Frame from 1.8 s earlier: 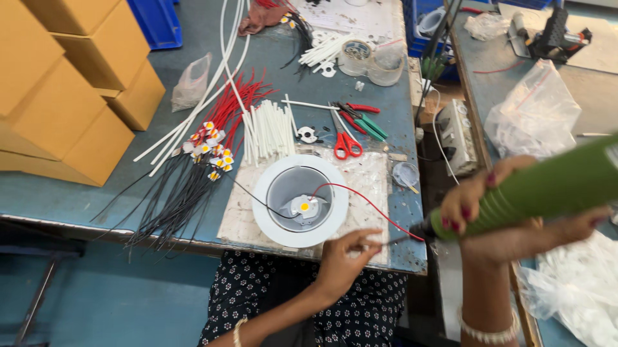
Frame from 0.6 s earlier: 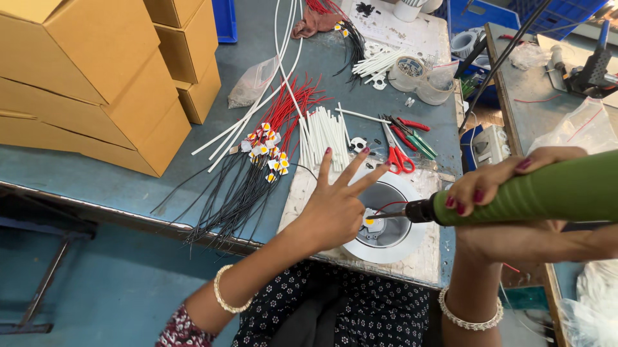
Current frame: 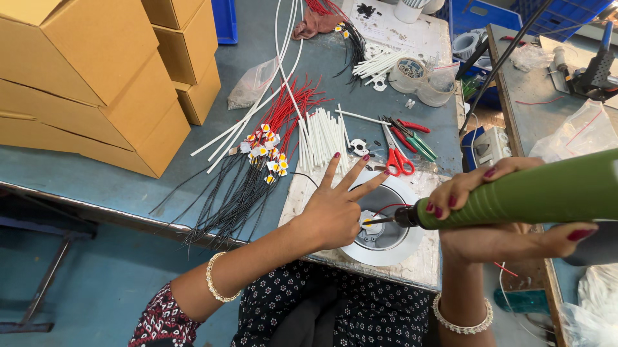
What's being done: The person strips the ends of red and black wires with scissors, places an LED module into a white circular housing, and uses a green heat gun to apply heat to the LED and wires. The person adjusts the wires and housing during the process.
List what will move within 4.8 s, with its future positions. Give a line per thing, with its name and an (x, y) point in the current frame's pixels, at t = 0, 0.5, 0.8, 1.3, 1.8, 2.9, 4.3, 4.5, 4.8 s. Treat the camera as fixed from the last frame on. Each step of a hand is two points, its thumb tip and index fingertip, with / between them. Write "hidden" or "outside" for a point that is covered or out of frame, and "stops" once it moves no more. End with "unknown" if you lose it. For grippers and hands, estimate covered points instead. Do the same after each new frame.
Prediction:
green electric screwdriver: (529, 196) (513, 187) (496, 179) (441, 159) (435, 144) (489, 140) (425, 167) (432, 170) (429, 156)
left hand: (351, 226)/(339, 223) (350, 225)/(342, 220) (350, 226)/(340, 222) (352, 224)/(350, 218) (351, 206)/(358, 201) (347, 225)/(346, 199) stops
right hand: (591, 246)/(491, 191) (563, 235)/(477, 176) (536, 214)/(456, 173) (455, 198)/(395, 162) (450, 177)/(394, 150) (532, 162)/(438, 140) (431, 200)/(397, 162) (431, 207)/(398, 167) (441, 189)/(397, 157)

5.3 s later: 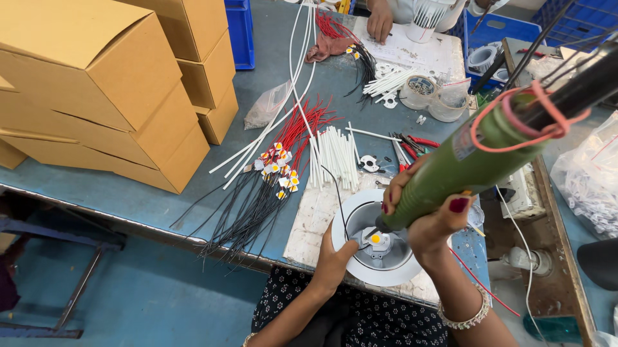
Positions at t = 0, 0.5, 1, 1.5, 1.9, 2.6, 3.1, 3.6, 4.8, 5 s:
green electric screwdriver: (454, 169) (441, 185) (515, 155) (523, 175) (500, 181) (487, 176) (480, 194) (501, 185) (555, 177) (537, 178)
left hand: (356, 243)/(356, 216) (356, 242)/(358, 217) (352, 232)/(334, 210) (366, 243)/(360, 235) (373, 251)/(366, 232) (373, 249)/(367, 232) (374, 250)/(369, 231) (374, 250)/(368, 231) (373, 243)/(370, 235) (366, 239)/(368, 229)
right hand: (467, 196)/(417, 170) (447, 217)/(405, 181) (537, 190)/(456, 167) (547, 210)/(464, 180) (525, 212)/(450, 178) (510, 215)/(440, 179) (518, 229)/(424, 194) (549, 222)/(440, 192) outside/(488, 185) (596, 213)/(469, 182)

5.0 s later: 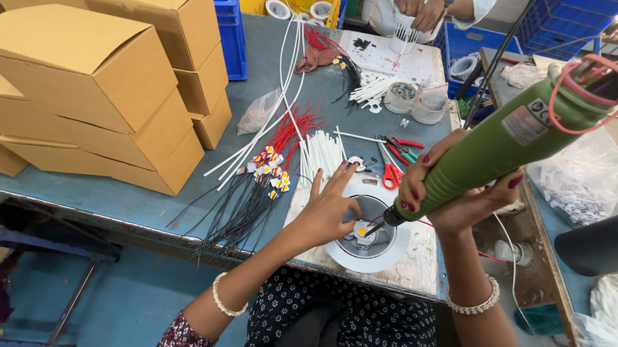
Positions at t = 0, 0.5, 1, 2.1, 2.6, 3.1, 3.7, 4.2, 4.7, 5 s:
green electric screwdriver: (488, 154) (477, 144) (426, 148) (458, 147) (497, 149) (516, 148) (529, 147) (543, 148) (541, 151) (550, 154)
white plastic LED holder ring: (363, 232) (363, 232) (363, 232) (363, 231) (367, 233) (366, 228) (283, 141) (365, 226) (367, 233) (367, 233)
left hand: (352, 228)/(354, 219) (350, 235)/(345, 233) (343, 211)/(345, 207) (353, 239)/(350, 225) (354, 234)/(356, 227) (357, 238)/(353, 218) (277, 149)/(280, 153) (358, 234)/(352, 218) (354, 227)/(356, 222) (357, 222)/(357, 219)
right hand: (534, 178)/(434, 163) (524, 174)/(428, 158) (456, 172)/(391, 159) (498, 167)/(419, 152) (538, 178)/(449, 158) (557, 181)/(459, 159) (590, 181)/(474, 159) (598, 190)/(484, 166) (599, 192)/(484, 166) outside/(491, 173)

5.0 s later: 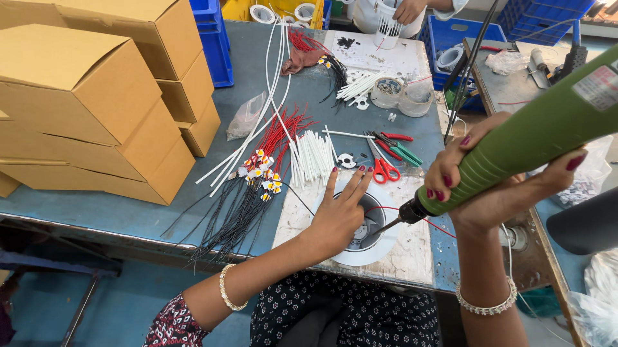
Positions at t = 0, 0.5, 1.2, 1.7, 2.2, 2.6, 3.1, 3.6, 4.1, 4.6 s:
green electric screwdriver: (521, 140) (559, 195) (555, 192) (565, 118) stops
small clear plastic bag of screws: (248, 118) (248, 118) (248, 118) (248, 118) (243, 123) (239, 126) (233, 127) (236, 126) (244, 117) (244, 117)
left hand: (349, 221)/(348, 217) (349, 232)/(345, 223) (352, 238)/(347, 225) (331, 182)/(328, 169) (262, 111)/(261, 107) (237, 114)/(236, 109) (232, 113)/(233, 113) (230, 117)/(230, 116) (275, 111)/(274, 108) (371, 192)/(375, 192)
right hand: (591, 177)/(471, 162) outside/(526, 195) (605, 210)/(514, 202) (500, 207)/(478, 198) (404, 239)/(399, 241) (402, 239)/(396, 246) (403, 234)/(398, 248) (407, 234)/(400, 250) stops

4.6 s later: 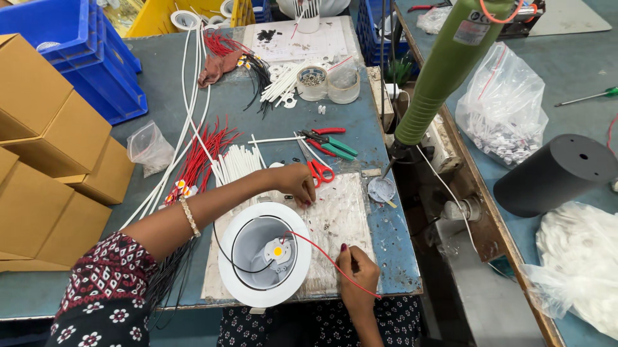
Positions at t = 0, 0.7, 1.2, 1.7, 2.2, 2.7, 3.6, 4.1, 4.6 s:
white plastic LED holder ring: (278, 252) (278, 252) (278, 252) (278, 252) (278, 252) (294, 254) hidden hidden hidden
left hand: (307, 202)/(313, 201) (206, 310)/(219, 293) (251, 269)/(250, 247) (249, 270)/(248, 243) (232, 271)/(194, 240) (264, 258)/(263, 251) (270, 263)/(270, 253) (269, 266)/(269, 255) (271, 263)/(271, 250)
right hand: (344, 247)/(341, 265) (333, 227)/(332, 221) (320, 213)/(321, 208) (319, 212)/(322, 209) (310, 226)/(314, 215) (274, 263)/(275, 250) (284, 256)/(282, 241) (289, 259)/(282, 248) (284, 257)/(279, 240)

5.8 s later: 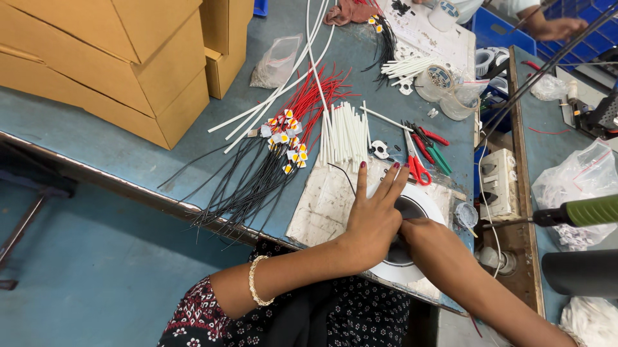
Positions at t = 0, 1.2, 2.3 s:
green electric screwdriver: (591, 212) (617, 197) (591, 217)
right hand: (413, 240)/(405, 235) outside outside/(545, 204)

